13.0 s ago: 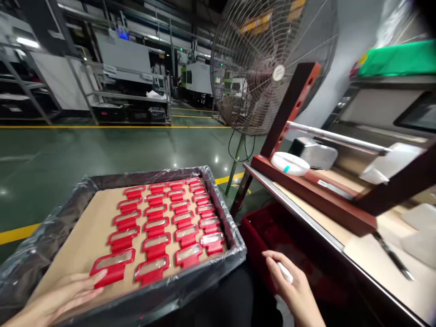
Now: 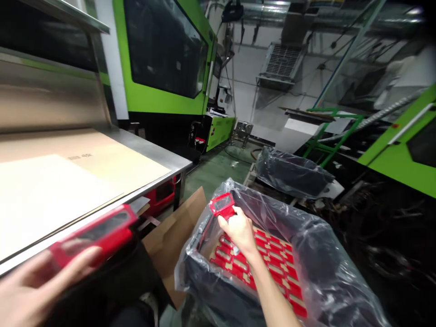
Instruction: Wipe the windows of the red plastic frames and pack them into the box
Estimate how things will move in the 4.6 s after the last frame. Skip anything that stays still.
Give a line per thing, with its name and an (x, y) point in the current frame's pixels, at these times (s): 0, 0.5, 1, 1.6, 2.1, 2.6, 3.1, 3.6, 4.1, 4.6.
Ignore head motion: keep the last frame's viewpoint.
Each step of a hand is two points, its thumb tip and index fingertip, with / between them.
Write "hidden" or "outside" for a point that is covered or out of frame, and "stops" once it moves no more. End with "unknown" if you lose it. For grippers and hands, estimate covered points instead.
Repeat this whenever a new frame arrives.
red plastic frame with window: (223, 206) (122, 246) hidden hidden hidden hidden hidden hidden hidden hidden
white wiping cloth: (232, 221) (156, 260) outside hidden hidden hidden hidden hidden hidden hidden
right hand: (221, 218)/(226, 214) (121, 276)/(143, 243) unknown

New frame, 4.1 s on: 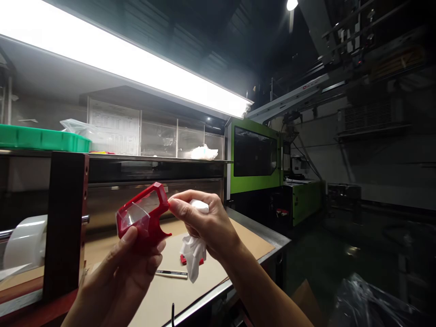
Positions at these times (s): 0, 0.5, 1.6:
red plastic frame with window: (143, 216) (155, 169) (146, 101)
white wiping cloth: (194, 243) (185, 235) (192, 189)
left hand: (140, 229)/(150, 222) (160, 184)/(166, 179) (159, 110)/(164, 120)
right hand: (168, 201)/(167, 208) (174, 177)/(188, 188) (174, 126)/(190, 149)

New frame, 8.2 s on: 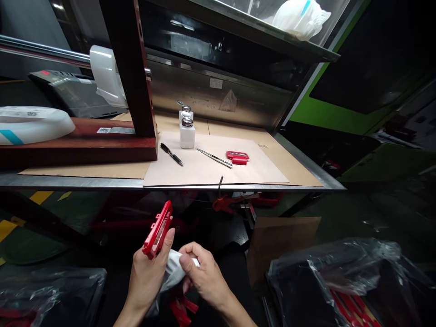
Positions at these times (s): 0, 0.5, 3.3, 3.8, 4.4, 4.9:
red plastic frame with window: (158, 230) (148, 233) hidden hidden outside hidden
white wiping cloth: (174, 268) (170, 270) (190, 120) (188, 120) outside hidden
left hand: (174, 234)/(172, 231) (166, 230)/(163, 223) unknown
right hand: (181, 255)/(175, 260) (175, 256)/(168, 251) (185, 119)/(196, 132) (184, 120)/(196, 133) outside unknown

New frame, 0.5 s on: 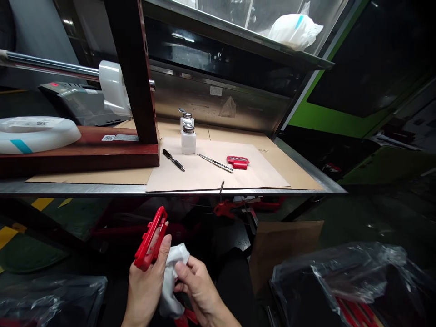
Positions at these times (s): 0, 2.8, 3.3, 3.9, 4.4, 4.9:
red plastic frame with window: (151, 238) hidden hidden outside hidden hidden
white wiping cloth: (174, 275) (192, 126) (190, 126) (258, 3) hidden hidden
right hand: (179, 261)/(171, 256) (187, 125)/(198, 137) (186, 127)/(198, 138) (247, 13)/outside unknown

